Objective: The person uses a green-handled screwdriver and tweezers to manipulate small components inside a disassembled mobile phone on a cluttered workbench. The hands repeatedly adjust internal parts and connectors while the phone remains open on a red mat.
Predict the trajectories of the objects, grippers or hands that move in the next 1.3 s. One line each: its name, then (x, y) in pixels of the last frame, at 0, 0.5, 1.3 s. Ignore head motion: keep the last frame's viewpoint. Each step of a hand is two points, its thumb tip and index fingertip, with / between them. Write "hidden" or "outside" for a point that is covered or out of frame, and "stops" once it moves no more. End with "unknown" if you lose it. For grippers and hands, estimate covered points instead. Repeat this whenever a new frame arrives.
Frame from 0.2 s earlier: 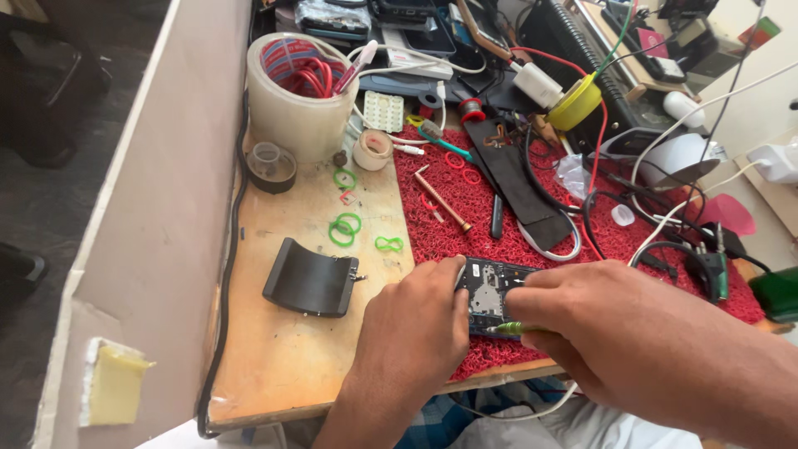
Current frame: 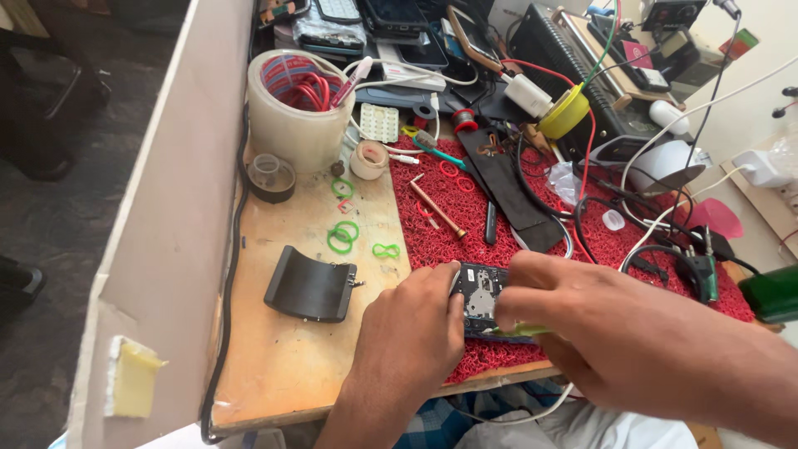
right hand: (532, 361)/(520, 331) (540, 338)/(522, 305) (545, 348)/(531, 323)

